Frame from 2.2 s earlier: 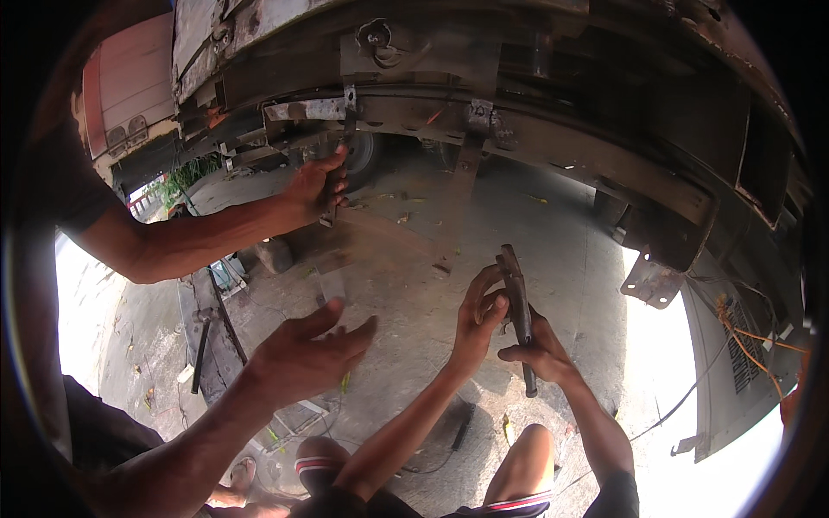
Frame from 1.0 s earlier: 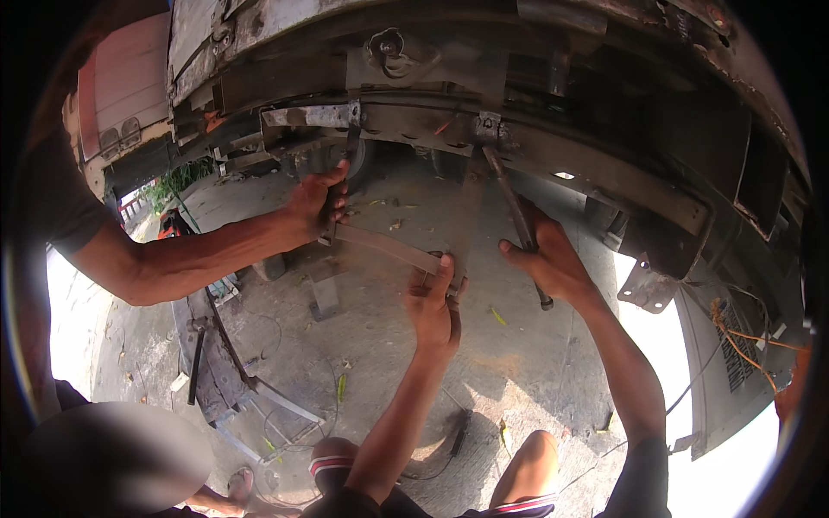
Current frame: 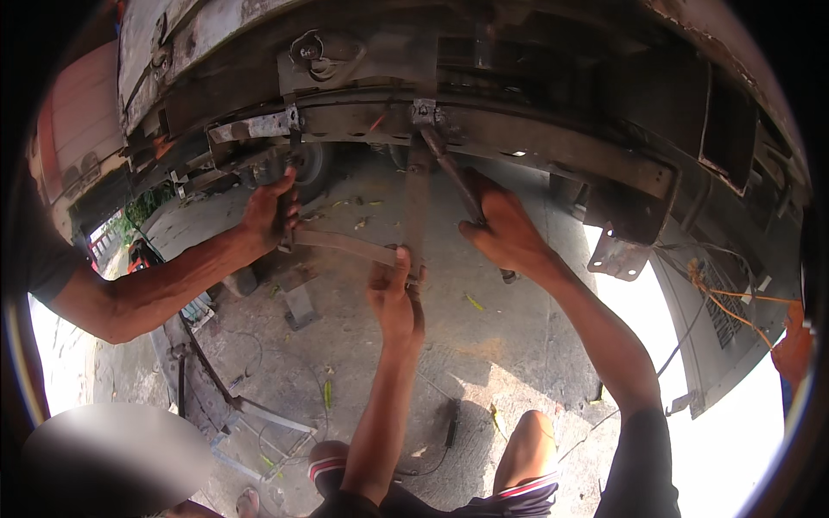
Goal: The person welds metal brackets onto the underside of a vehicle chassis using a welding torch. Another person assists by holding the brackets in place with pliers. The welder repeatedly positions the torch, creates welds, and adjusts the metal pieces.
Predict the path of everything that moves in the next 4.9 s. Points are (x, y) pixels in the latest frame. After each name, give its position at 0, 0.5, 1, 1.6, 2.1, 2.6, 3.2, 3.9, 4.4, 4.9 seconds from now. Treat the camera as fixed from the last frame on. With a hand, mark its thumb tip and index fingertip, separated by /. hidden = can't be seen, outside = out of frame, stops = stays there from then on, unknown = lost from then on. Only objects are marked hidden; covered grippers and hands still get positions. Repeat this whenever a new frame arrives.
locking pliers: (466, 197) (465, 202) (462, 201) (453, 197) (452, 193) (461, 188) (459, 191) (460, 188) (452, 175) (447, 170)
left hand: (401, 252)/(397, 247) (401, 251)/(396, 244) (399, 251)/(404, 241) (470, 159)/(473, 166) (462, 157)/(467, 162) (481, 170)/(467, 184) (423, 170)/(418, 171) (428, 168)/(422, 157) (498, 181)/(484, 186) (478, 156)/(472, 166)
right hand: (471, 223)/(467, 181) (475, 229)/(469, 186) (475, 227)/(469, 182) (454, 220)/(466, 175) (479, 247)/(499, 183) (491, 249)/(493, 211) (489, 252)/(480, 196) (488, 231)/(482, 188) (477, 231)/(479, 192) (480, 217)/(495, 187)

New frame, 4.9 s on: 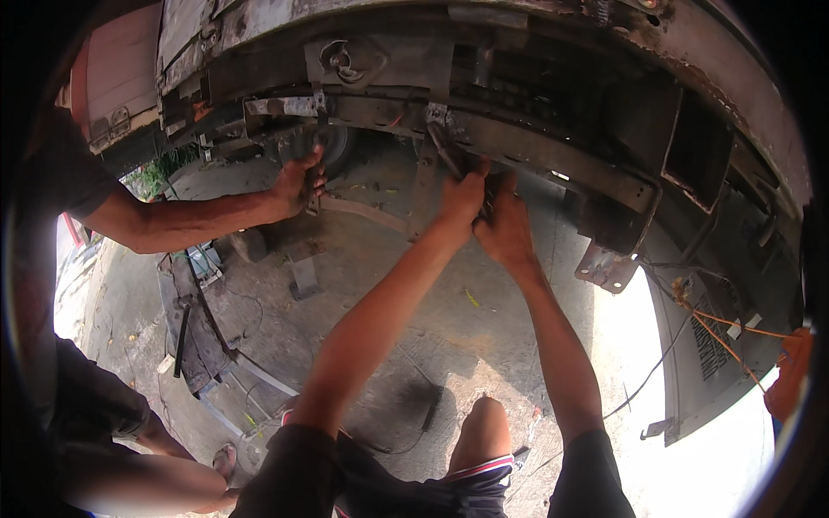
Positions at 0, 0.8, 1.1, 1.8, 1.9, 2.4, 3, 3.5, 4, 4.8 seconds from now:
locking pliers: (456, 164) (455, 162) (453, 162) (464, 182) (465, 180) (464, 174) (463, 171) (466, 179) (474, 188) hidden
left hand: (484, 155)/(479, 165) (483, 159)/(487, 179) (486, 158)/(486, 170) (423, 56)/(411, 43) (434, 48)/(416, 35) (431, 38)/(414, 38) (434, 37)/(415, 40) (412, 170)/(409, 148) (308, 186)/(310, 190) (315, 155)/(329, 172)
right hand: (480, 210)/(496, 185) (471, 213)/(504, 200) (474, 215)/(499, 198) (468, 211)/(488, 212) (470, 210)/(487, 213) (472, 211)/(486, 213) (472, 206)/(487, 210) (470, 217)/(489, 206) (483, 233)/(503, 212) (353, 88)/(340, 37)

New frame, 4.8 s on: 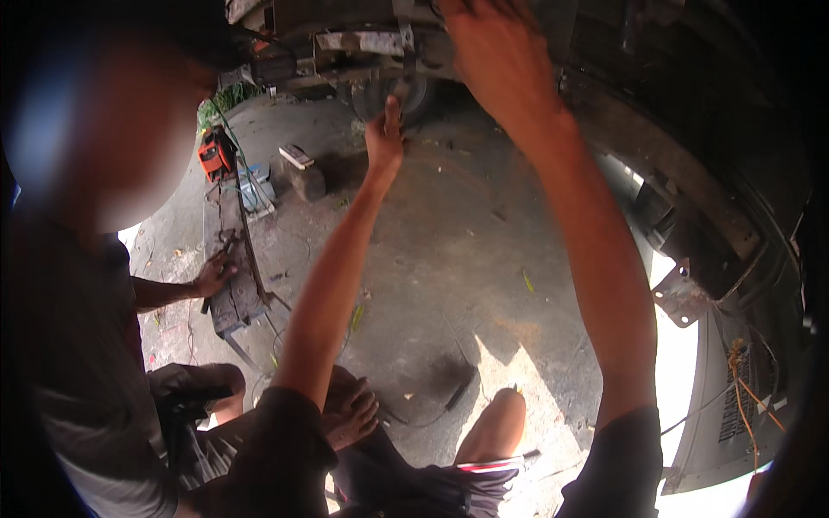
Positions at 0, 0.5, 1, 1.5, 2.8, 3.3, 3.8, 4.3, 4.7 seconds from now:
welding electrode holder with rod: (459, 391) (459, 391) (457, 394) (464, 385) (602, 402) (590, 412) (480, 384) (464, 412) (465, 425)
left hand: (391, 99)/(405, 120) (381, 81)/(387, 103) (394, 97)/(398, 124) (386, 100)/(390, 134) (387, 107)/(391, 136) (390, 103)/(394, 139) (393, 232)/(400, 237) (422, 363)/(422, 369) (538, 248)/(536, 246)
right hand: (447, 26)/outside (485, 331)/(481, 332) (457, 388)/(471, 384) (453, 388)/(456, 389) (534, 419)/(605, 376) (516, 432)/(602, 391) (482, 370)/(479, 376) (463, 384)/(473, 380) (587, 209)/(583, 193)

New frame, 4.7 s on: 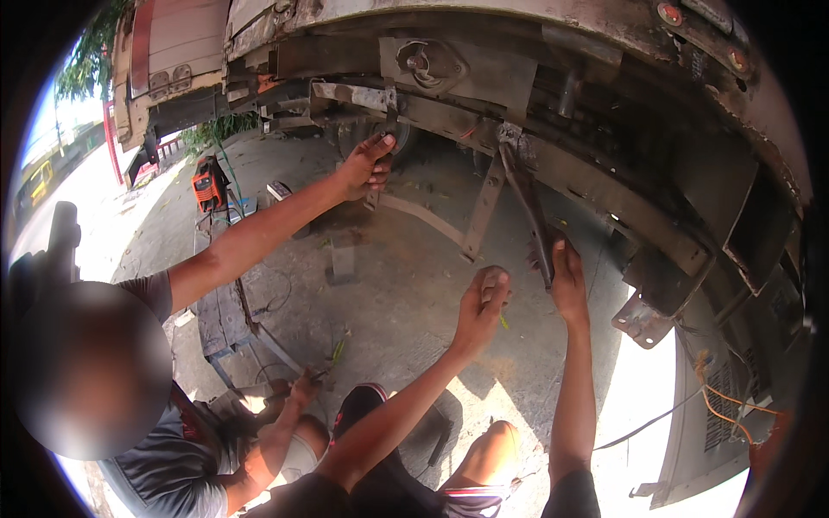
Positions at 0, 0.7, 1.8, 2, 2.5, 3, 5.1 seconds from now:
locking pliers: (531, 214) (529, 208) (530, 209) (529, 213) (520, 209) (508, 237) (453, 404)
left hand: (503, 284)/(502, 283) (551, 227)/(536, 236) (552, 225)/(540, 237) (551, 224)/(537, 239) (541, 225)/(531, 233) (531, 263)/(519, 264) unknown
right hand: (546, 247)/(544, 234) (559, 266)/(552, 237) (557, 271)/(554, 244) (556, 270)/(554, 244) (560, 253)/(555, 240) (534, 266)/(536, 243) (434, 402)/(444, 400)

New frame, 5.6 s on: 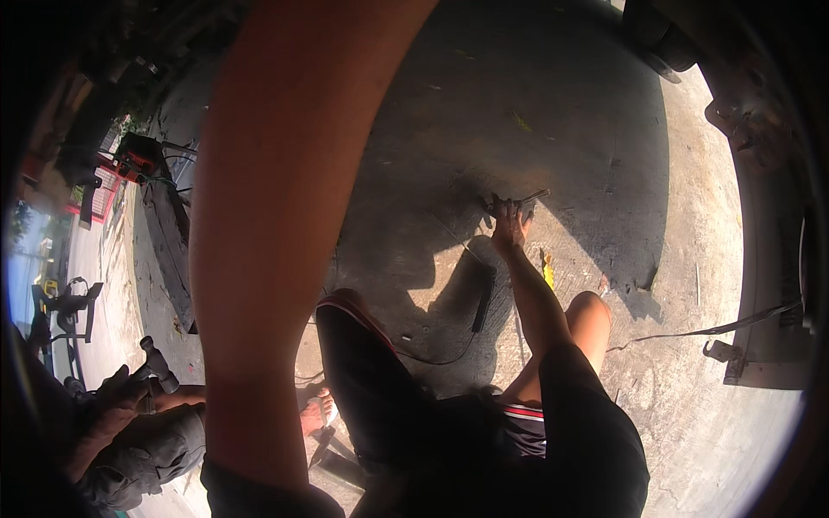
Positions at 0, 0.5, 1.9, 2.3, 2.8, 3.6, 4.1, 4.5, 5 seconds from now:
welding electrode holder with rod: (483, 303) (487, 297) (707, 392) (711, 382) (713, 385) (701, 392) (702, 393) (708, 393) (711, 389)
right hand: (498, 229)/(501, 199) (480, 292)/(493, 288) (645, 383)/(649, 337) (649, 371)/(644, 334) (650, 372)/(646, 333) (645, 376)/(655, 335) (646, 378)/(648, 333) (652, 376)/(661, 325) (652, 375)/(659, 324)

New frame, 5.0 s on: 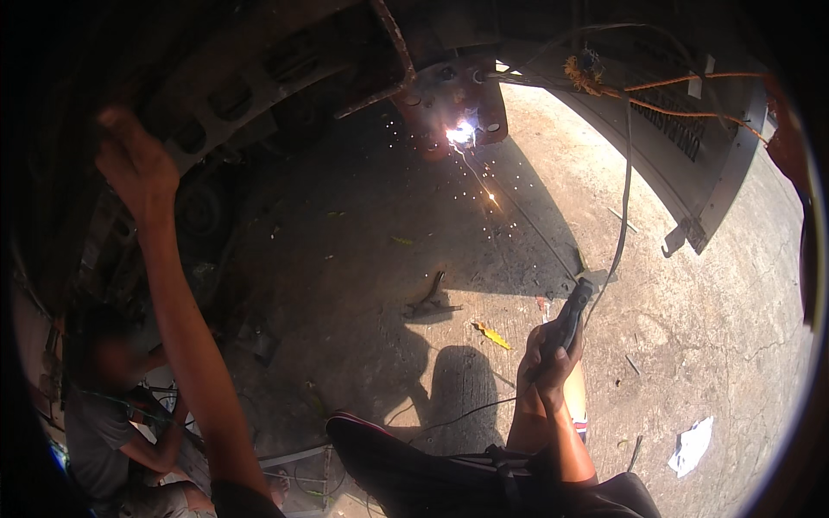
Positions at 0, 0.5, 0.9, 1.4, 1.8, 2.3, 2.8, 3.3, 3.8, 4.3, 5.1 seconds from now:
left hand: (107, 112)/(142, 125) (106, 114)/(134, 146) (111, 109)/(139, 143) (109, 108)/(135, 147) (107, 114)/(135, 143) (105, 109)/(132, 151) (111, 115)/(135, 142) (109, 107)/(139, 136) (109, 114)/(139, 135) (107, 115)/(141, 138) (166, 88)/(141, 63)
right hand: (563, 346)/(563, 301) (564, 346)/(563, 300) (561, 342)/(559, 309) (561, 340)/(558, 310) (562, 339)/(559, 309) (560, 341)/(561, 301) (562, 337)/(556, 310) (560, 337)/(556, 314) (559, 336)/(558, 309) (557, 336)/(556, 308) (557, 360)/(554, 331)

